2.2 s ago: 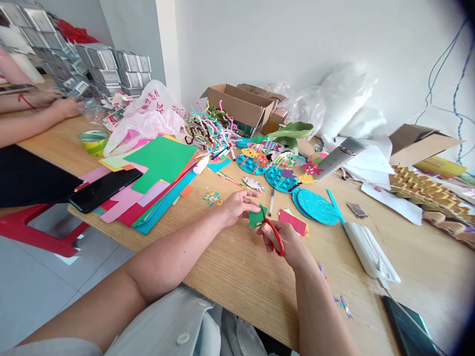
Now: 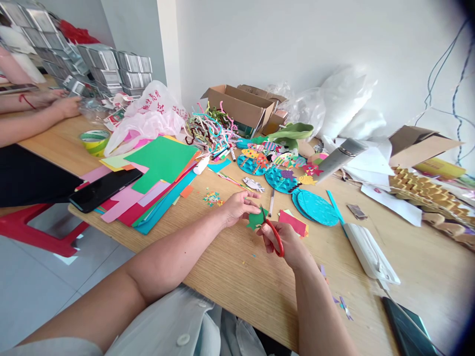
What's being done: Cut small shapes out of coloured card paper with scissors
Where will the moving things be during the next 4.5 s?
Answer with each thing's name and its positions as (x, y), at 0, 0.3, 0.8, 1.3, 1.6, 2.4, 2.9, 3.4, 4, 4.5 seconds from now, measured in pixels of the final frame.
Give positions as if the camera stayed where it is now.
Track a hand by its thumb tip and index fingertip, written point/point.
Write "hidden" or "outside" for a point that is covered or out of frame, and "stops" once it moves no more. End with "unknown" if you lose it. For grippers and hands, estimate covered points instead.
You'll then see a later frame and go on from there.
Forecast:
green card piece (fish shape): (257, 218) (256, 218) (256, 218) (255, 218) (255, 219) (256, 213) (257, 211) (256, 212) (256, 204) (255, 204)

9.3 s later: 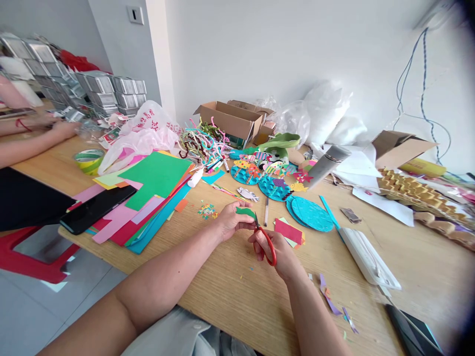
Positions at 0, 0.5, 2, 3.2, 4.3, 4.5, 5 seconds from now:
green card piece (fish shape): (246, 213) (247, 213) (248, 222) (250, 228) stops

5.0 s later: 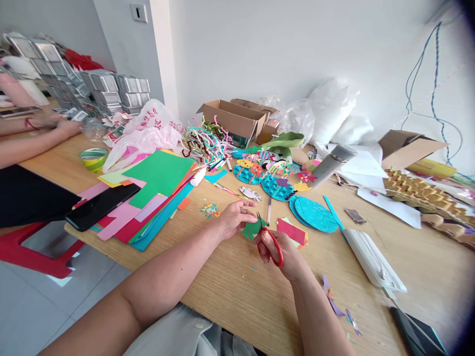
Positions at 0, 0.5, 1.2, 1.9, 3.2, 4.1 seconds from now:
red-handled scissors: (268, 239) (268, 238) (275, 231) (304, 230) (300, 262) (299, 239)
green card piece (fish shape): (252, 227) (252, 228) (232, 197) (219, 193) (218, 193) hidden
green card offcut: hidden hidden (284, 225) (276, 220) (265, 262) (265, 262)
left hand: (259, 221)/(256, 206) (259, 220)/(256, 207) (230, 196)/(224, 187) (215, 192)/(214, 185) (222, 186)/(222, 187) (238, 194)/(238, 191)
right hand: (259, 231)/(256, 246) (259, 231)/(256, 245) (269, 226)/(262, 236) (287, 218)/(287, 221) (286, 251)/(284, 249) (300, 231)/(296, 231)

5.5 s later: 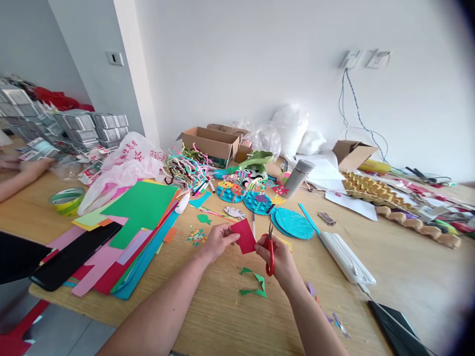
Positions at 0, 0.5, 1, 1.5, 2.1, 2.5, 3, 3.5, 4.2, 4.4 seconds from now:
red-handled scissors: (270, 249) (272, 242) (272, 241) (288, 179) (271, 246) (268, 248) (271, 248) (268, 248) (268, 252) (264, 253)
red card square: (243, 235) (247, 242) (246, 244) (240, 239) (245, 248) (244, 244) (250, 248) (251, 239) (236, 229) (235, 227)
left hand: (242, 236)/(240, 236) (244, 236)/(243, 237) (247, 240)/(243, 242) (241, 234)/(237, 238) (246, 243)/(244, 245) (245, 239)/(245, 241) (248, 247)/(247, 246) (243, 241)/(240, 239) (240, 234)/(240, 229) (239, 232)/(239, 226)
right hand: (252, 245)/(258, 246) (254, 237)/(260, 239) (257, 233)/(260, 240) (282, 162)/(282, 178) (254, 241)/(257, 246) (251, 244)/(257, 246) (255, 246)/(259, 244) (252, 244)/(256, 242) (258, 240)/(255, 248) (253, 242)/(252, 256)

